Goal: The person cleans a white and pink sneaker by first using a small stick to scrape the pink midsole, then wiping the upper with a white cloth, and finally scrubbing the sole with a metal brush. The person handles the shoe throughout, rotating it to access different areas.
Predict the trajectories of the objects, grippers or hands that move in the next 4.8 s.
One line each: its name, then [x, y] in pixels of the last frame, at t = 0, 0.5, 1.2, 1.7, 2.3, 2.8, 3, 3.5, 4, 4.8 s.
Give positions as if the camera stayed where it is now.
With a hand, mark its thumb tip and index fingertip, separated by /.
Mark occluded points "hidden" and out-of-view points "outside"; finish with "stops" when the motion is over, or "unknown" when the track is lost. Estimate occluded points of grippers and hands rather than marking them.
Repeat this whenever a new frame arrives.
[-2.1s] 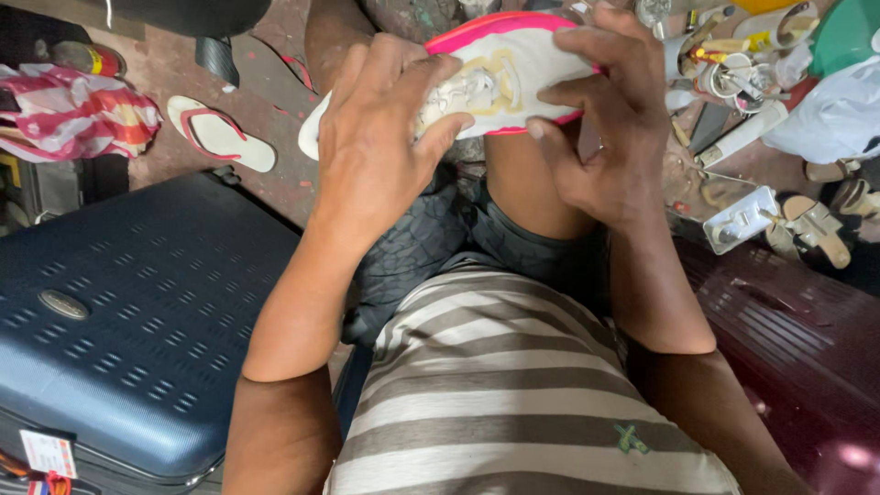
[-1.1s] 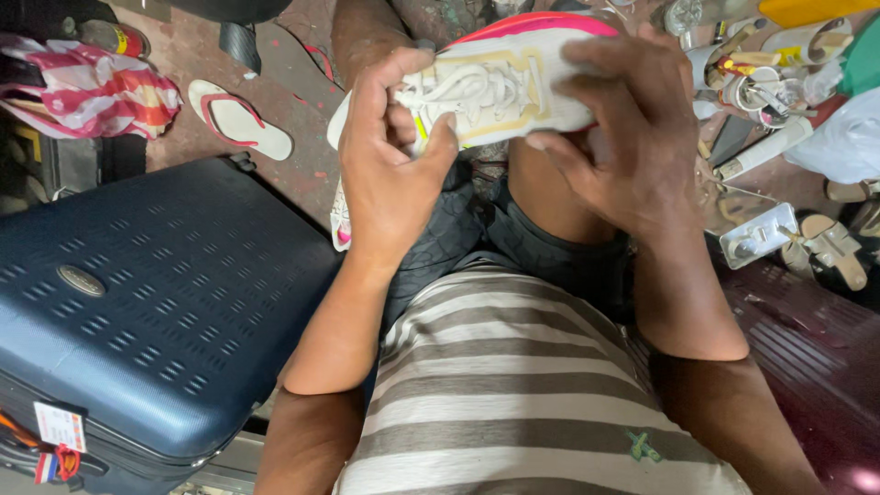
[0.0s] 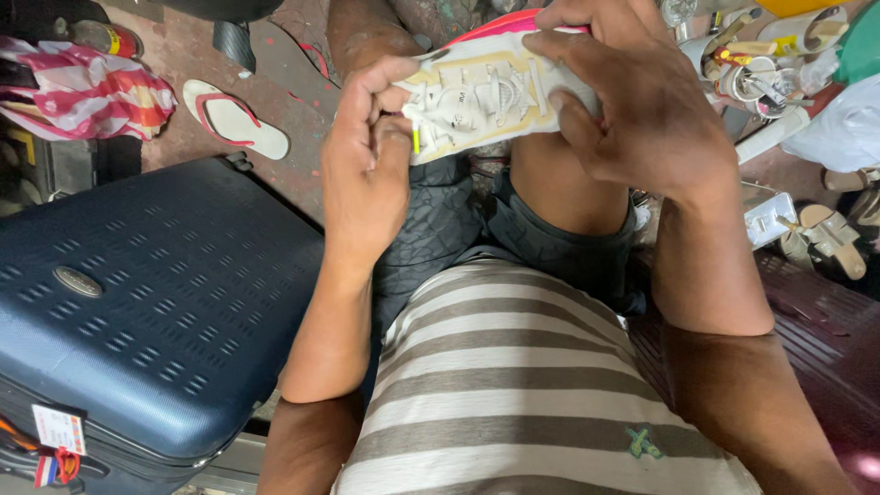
left hand: [404, 124]/[407, 66] [409, 129]/[415, 48] [437, 151]/[445, 57] [431, 163]/[454, 58] [422, 136]/[435, 46] [387, 146]/[381, 65] [468, 160]/[444, 60] [496, 104]/[489, 54] [487, 78]/[471, 42] [494, 106]/[503, 64]
right hand: [562, 108]/[544, 49] [534, 145]/[533, 47] [539, 146]/[536, 49] [519, 164]/[510, 110] [505, 144]/[509, 126] [515, 140]/[526, 97] [523, 142]/[532, 38] [538, 123]/[534, 28] [544, 82]/[531, 38] [552, 101]/[543, 83]

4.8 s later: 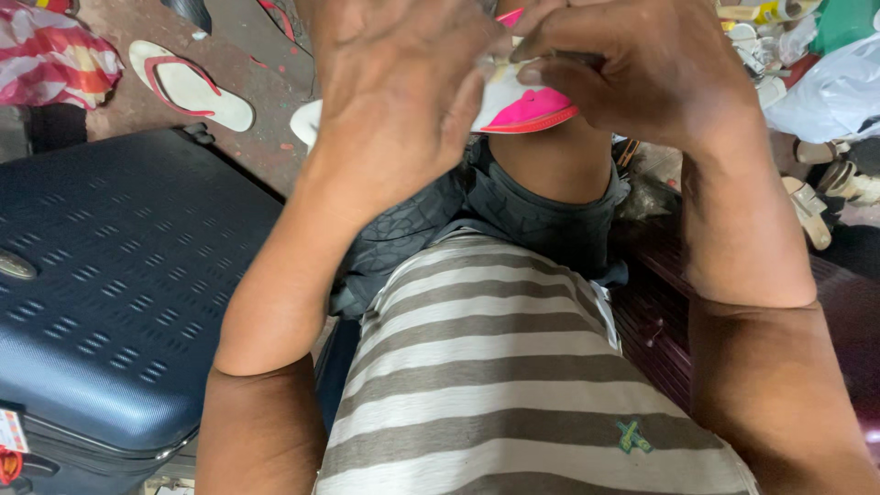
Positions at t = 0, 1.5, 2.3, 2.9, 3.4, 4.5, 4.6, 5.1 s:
white and pink sneaker: [467, 80] [467, 128] [471, 132] [485, 138] [494, 132] [491, 133] [490, 129] [487, 123]
left hand: [482, 85]/[492, 37] [457, 136]/[486, 79] [503, 149]/[511, 131] [512, 168]/[537, 110] [526, 165]/[537, 99] [512, 150]/[525, 103] [528, 159]/[533, 102] [540, 130]/[541, 83]
right hand: [542, 78]/[533, 58] [542, 116]/[534, 101] [531, 127]/[517, 104] [582, 172]/[565, 114] [581, 137]/[571, 106] [560, 121]/[567, 113] [569, 117]/[577, 106] [575, 102]/[581, 93]

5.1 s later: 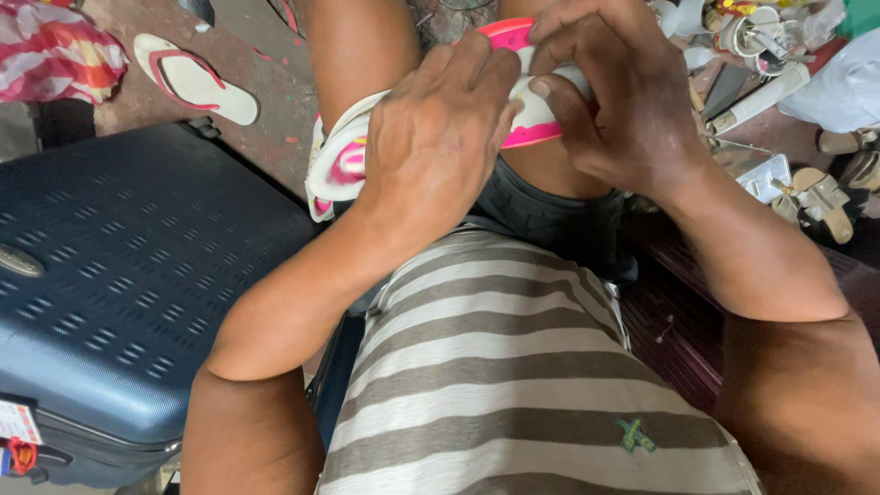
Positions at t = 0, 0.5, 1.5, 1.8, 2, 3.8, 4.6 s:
white and pink sneaker: [461, 110] [463, 115] [371, 88] [366, 85] [328, 83] [256, 128] [247, 156]
left hand: [516, 117]/[514, 66] [514, 106]/[518, 49] [366, 83]/[344, 25] [361, 92]/[345, 46] [320, 74]/[295, 42] [248, 75]/[244, 100] [249, 135]/[264, 170]
right hand: [554, 86]/[558, 76] [564, 88]/[550, 76] [826, 80]/[808, 67] [643, 112]/[627, 111] [547, 158]/[545, 158] [721, 41]/[708, 56] [728, 58]/[722, 68]

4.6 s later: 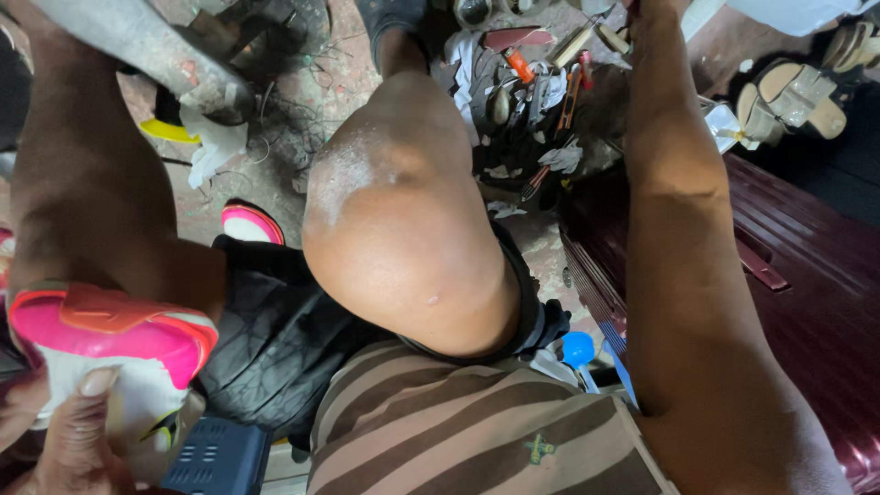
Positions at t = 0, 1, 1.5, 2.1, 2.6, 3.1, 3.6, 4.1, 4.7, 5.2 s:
white and pink sneaker: [113, 385] [47, 315] [36, 311] [23, 360] [123, 387] [137, 410] [177, 390] [166, 398] [189, 386] [165, 460]
silver metal clip: hidden hidden hidden outside [630, 39] [443, 268] [159, 443] [194, 396] [194, 408] outside
left hand: [98, 378]/[145, 372] [71, 274]/[17, 257] [61, 278]/[0, 256] [22, 314]/outside [188, 349]/[122, 334] [164, 363]/[117, 354] [208, 350]/[170, 344] [214, 375]/[152, 380] [191, 347]/[160, 365] [246, 411]/[185, 404]
right hand: [645, 9]/[641, 25] outside [595, 4]/[616, 8] outside [636, 34]/[660, 9] [439, 280]/[466, 252] [203, 440]/[157, 458] [221, 390]/[189, 413] [234, 412]/[183, 414] outside

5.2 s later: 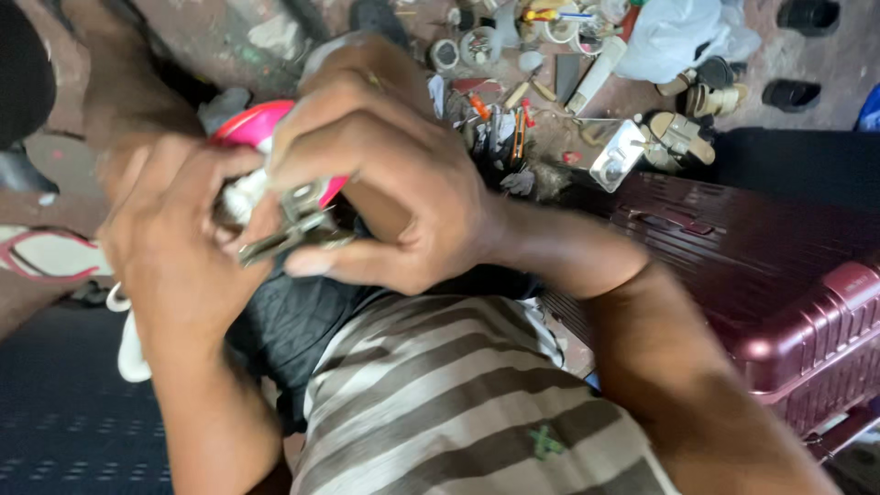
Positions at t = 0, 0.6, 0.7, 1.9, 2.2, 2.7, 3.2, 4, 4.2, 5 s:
white and pink sneaker: [227, 220] [217, 205] [212, 205] [171, 181] [231, 123] [221, 181] [217, 203] [228, 209] [226, 210] [246, 223]
silver metal clip: [296, 227] [524, 78] [535, 76] hidden hidden hidden hidden hidden hidden hidden
black binder clip: hidden hidden hidden [598, 24] [561, 10] [466, 29] [446, 42] [327, 146] [339, 132] [272, 171]
left hand: [298, 187]/[254, 164] [232, 198]/[195, 181] [224, 198]/[190, 182] [207, 159]/[164, 157] [276, 107]/[223, 100] [291, 136]/[258, 109] [291, 143]/[258, 112] [295, 162]/[262, 130] [296, 175]/[254, 137] [301, 165]/[264, 145]
right hand: [318, 266]/[319, 181] [535, 47]/[522, 58] [544, 45]/[533, 57] [614, 8]/[601, 5] [586, 15]/[567, 14] [485, 71]/[506, 9] [474, 57]/[480, 13] [331, 174]/[353, 110] [336, 162]/[366, 106] [286, 180]/[293, 167]

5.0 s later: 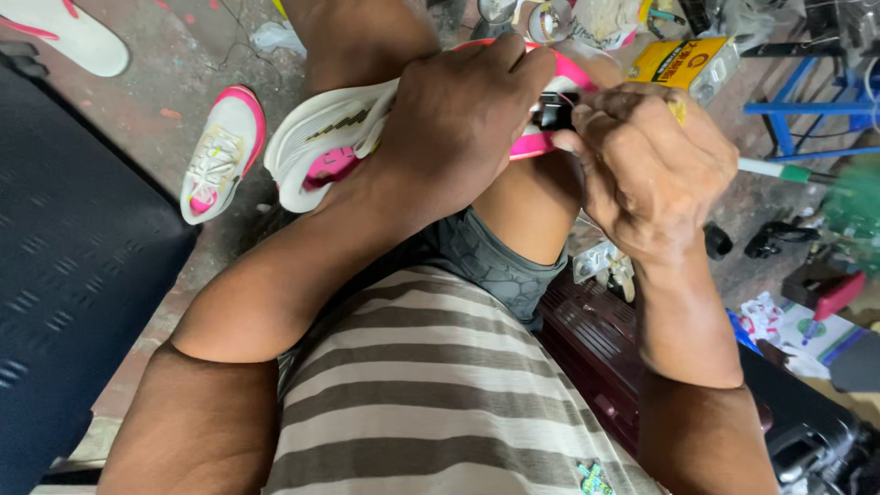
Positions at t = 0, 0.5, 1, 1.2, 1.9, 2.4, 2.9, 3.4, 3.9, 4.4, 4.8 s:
white and pink sneaker: [419, 127] [405, 120] [412, 120] [413, 119] [454, 114] [624, 130] [652, 189] [604, 183] [590, 199] [724, 230] [738, 246]
black binder clip: [555, 111] [539, 115] [555, 128] [551, 129] [579, 105] [731, 44] [703, 87] [619, 89] [624, 75] [807, 117] [820, 156]
left hand: [521, 115]/[533, 78] [513, 121]/[523, 83] [510, 129]/[520, 102] [503, 134]/[507, 112] [517, 104]/[520, 86] [655, 88]/[661, 54] [659, 158]/[650, 126] [581, 146]/[593, 111] [580, 160]/[588, 130] [567, 184]/[569, 159] [590, 196]/[591, 173]
right hand: [556, 128]/[591, 125] [528, 145]/[564, 125] [536, 163]/[581, 119] [546, 160]/[583, 129] [610, 190]/[715, 42] [775, 164]/[714, 28] [848, 138]/[697, 35] [767, 164]/[671, 51] [772, 95]/[653, 31] [795, 149]/[711, 86] [790, 185]/[729, 109]

